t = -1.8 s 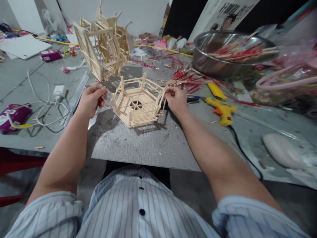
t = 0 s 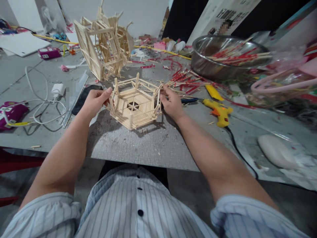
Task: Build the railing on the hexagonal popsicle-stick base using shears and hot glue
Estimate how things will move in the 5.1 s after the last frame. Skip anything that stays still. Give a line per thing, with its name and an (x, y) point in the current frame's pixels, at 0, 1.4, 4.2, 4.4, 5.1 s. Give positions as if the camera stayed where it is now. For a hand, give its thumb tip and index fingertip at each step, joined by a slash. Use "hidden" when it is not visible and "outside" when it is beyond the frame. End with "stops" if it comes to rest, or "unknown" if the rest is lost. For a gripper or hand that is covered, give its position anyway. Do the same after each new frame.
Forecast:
hexagonal wooden stick base with railing: (135, 105) (135, 109) (123, 101) stops
yellow hot glue gun: (219, 110) (219, 110) (231, 79) (208, 81) (178, 75)
left hand: (113, 87)/(110, 103) (100, 80)/(106, 82) (125, 116)/(124, 116) (126, 118)/(124, 119) (126, 114)/(122, 125)
right hand: (158, 95)/(156, 84) (171, 89)/(169, 88) (222, 87)/(222, 93) (197, 90)/(198, 92) (168, 96)/(170, 92)

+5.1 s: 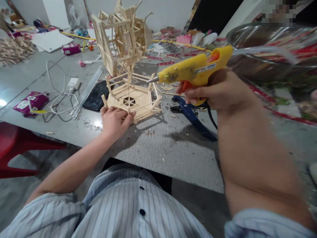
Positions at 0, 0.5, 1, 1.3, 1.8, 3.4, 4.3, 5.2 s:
yellow hot glue gun: (196, 71) (180, 85) (176, 92) (166, 100) (163, 102) (167, 99) hidden (176, 64)
left hand: (133, 112)/(128, 122) (132, 112)/(125, 124) (133, 116)/(127, 124) (132, 118)/(128, 123) (133, 118)/(128, 123) (134, 119)/(128, 124) (133, 119)/(128, 123) (137, 124)/(128, 124)
right hand: (181, 97)/(184, 91) (170, 105)/(170, 101) (166, 111)/(170, 102) (159, 117)/(163, 110) (156, 118)/(157, 110) (158, 118)/(165, 111) unknown

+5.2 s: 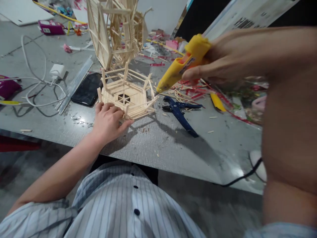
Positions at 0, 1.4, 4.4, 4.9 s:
hexagonal wooden stick base with railing: (125, 97) (125, 96) (139, 97) (152, 98)
yellow hot glue gun: (183, 64) (166, 72) (237, 109) (225, 116)
left hand: (133, 122)/(124, 121) (131, 122)/(122, 119) (158, 123)/(152, 117) (170, 137)/(167, 135)
right hand: (176, 83)/(196, 82) (160, 92)/(186, 86) (228, 114)/(231, 111) (219, 115)/(217, 117)

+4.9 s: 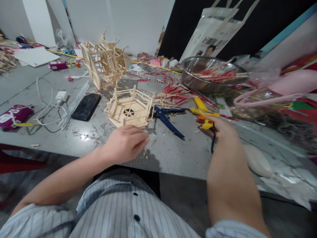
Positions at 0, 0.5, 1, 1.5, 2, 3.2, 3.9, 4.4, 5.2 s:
left hand: (146, 138)/(146, 138) (105, 91)/(110, 101) (107, 101)/(108, 104) (111, 106)/(108, 113) (106, 104)/(105, 112) (104, 102)/(102, 106) stops

